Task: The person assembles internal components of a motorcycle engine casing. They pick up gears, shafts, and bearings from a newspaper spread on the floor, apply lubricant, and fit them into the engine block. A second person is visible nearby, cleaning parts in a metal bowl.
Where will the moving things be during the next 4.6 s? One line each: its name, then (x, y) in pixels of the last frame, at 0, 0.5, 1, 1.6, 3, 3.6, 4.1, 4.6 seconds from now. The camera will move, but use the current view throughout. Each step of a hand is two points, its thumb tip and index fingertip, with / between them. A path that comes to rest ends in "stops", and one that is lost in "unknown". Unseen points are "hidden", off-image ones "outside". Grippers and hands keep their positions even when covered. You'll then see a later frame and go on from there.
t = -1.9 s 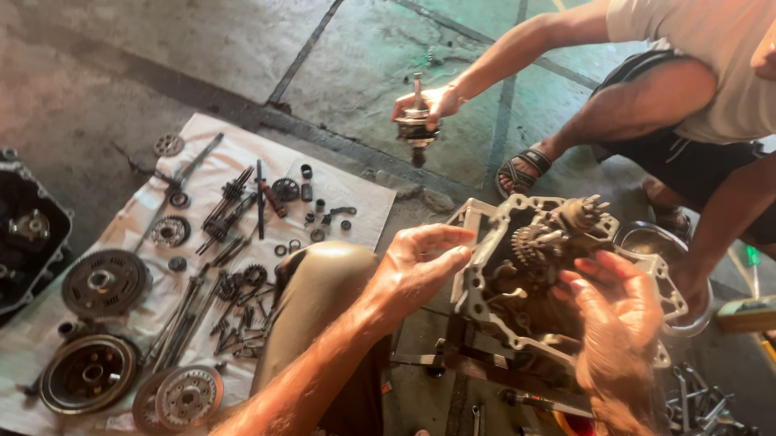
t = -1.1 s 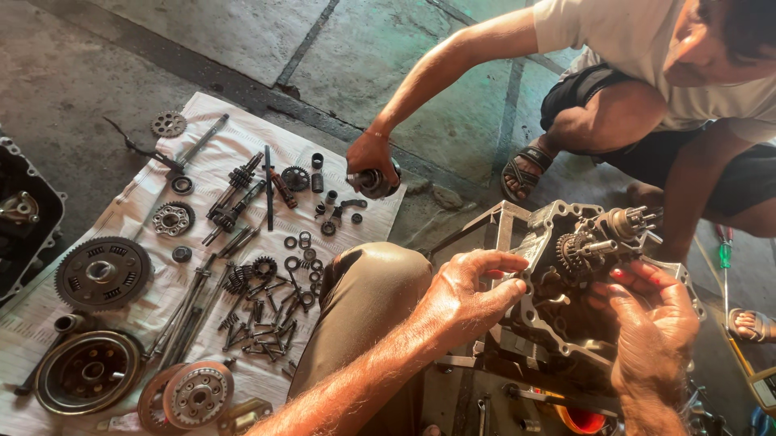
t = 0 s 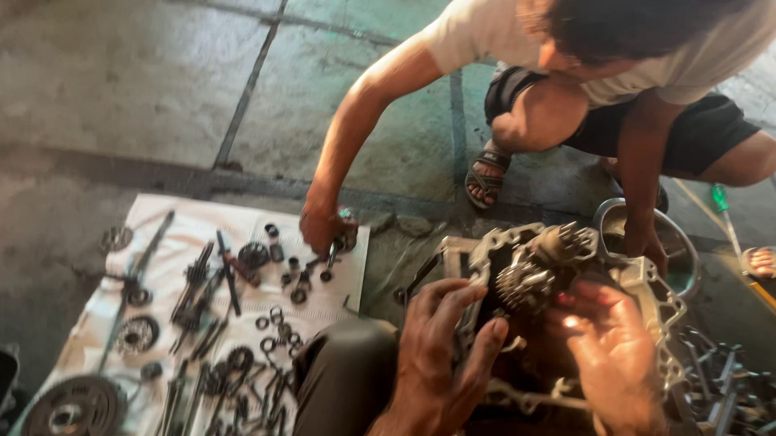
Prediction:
left hand: (500, 320)/(479, 289) (540, 249)/(493, 255) (550, 218)/(476, 246) (569, 225)/(502, 273) (587, 245)/(537, 272) (543, 241)/(482, 265) (558, 268)/(506, 257) (390, 323)/(328, 293)
right hand: (570, 324)/(579, 285) (547, 349)/(539, 297) (574, 344)/(554, 289) (566, 335)/(550, 280) (590, 332)/(554, 270) (695, 325)/(708, 266) (678, 351)/(717, 314) (677, 352)/(701, 314)

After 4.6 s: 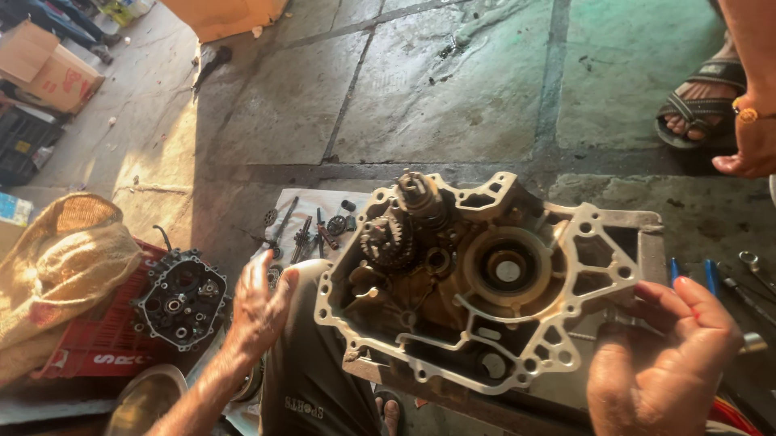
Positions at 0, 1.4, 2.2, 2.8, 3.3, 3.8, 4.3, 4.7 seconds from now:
short smooth steel shaft: hidden (244, 303) hidden hidden (183, 184) (257, 170) (248, 230) (283, 268)
left hand: (295, 267)/(267, 244) (230, 299)/(233, 293) (306, 290)/(309, 285) (291, 275)/(293, 269) (164, 183)/(178, 169) (233, 186)/(255, 165) (234, 253)/(259, 221) (255, 297)/(286, 281)
right hand: (621, 339)/(684, 288) (213, 261)/(234, 265) (231, 267)/(243, 251) (210, 244)/(221, 236) (181, 162)/(203, 157) (279, 146)/(300, 150) outside/(393, 408) (441, 434)/(441, 410)

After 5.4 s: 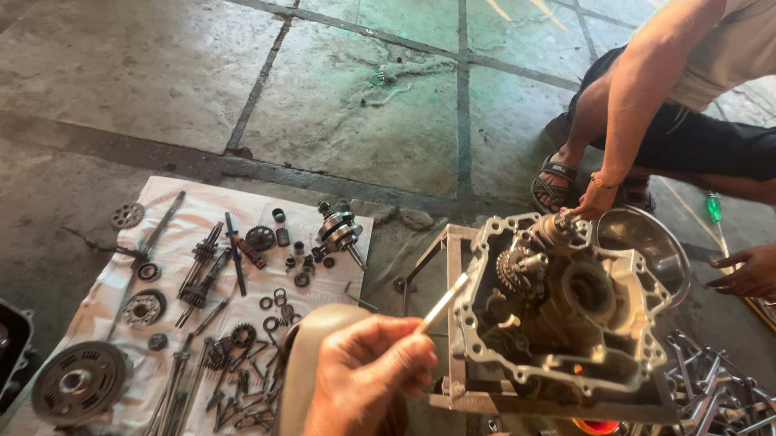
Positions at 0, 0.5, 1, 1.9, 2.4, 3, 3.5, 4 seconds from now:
short smooth steel shaft: (440, 306) (546, 337) (548, 309) (571, 345) (564, 275) (556, 214) (546, 215) (548, 219)
left hand: (421, 338)/(425, 329) (529, 346)/(517, 345) (475, 303)/(474, 301) (521, 310)/(516, 299) (551, 258)/(541, 280) (466, 209)/(465, 216) (479, 235)/(479, 232) (478, 235)/(475, 228)
right hand: (608, 417)/(607, 391) (586, 358)/(585, 348) (572, 328)/(571, 306) (611, 376)/(613, 355) (579, 295)/(573, 260) (570, 211)/(564, 197) (574, 214)/(564, 196) (583, 221)/(576, 196)

